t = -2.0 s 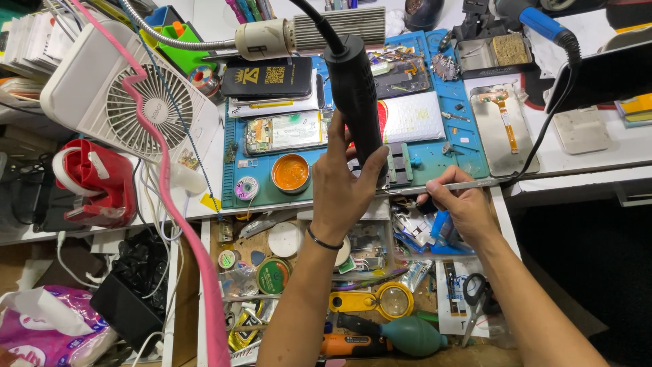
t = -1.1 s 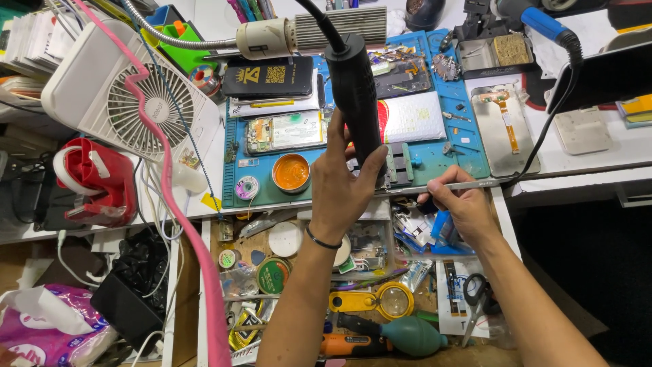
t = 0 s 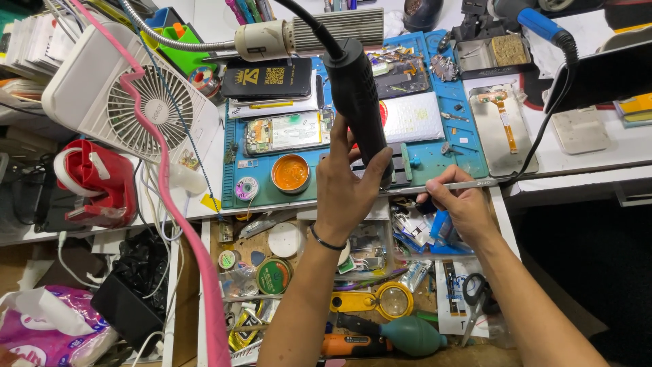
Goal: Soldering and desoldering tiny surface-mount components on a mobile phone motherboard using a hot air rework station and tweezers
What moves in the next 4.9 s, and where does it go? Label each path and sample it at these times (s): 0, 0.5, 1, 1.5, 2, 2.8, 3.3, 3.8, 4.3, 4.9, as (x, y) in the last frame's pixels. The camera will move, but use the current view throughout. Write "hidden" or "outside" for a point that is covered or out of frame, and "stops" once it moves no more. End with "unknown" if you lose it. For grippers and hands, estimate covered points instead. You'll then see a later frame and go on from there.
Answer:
black hot air gun: (360, 108) (359, 109) (355, 108) (360, 109) (362, 108) (356, 106) (352, 105) (352, 107) (351, 109) (345, 109)

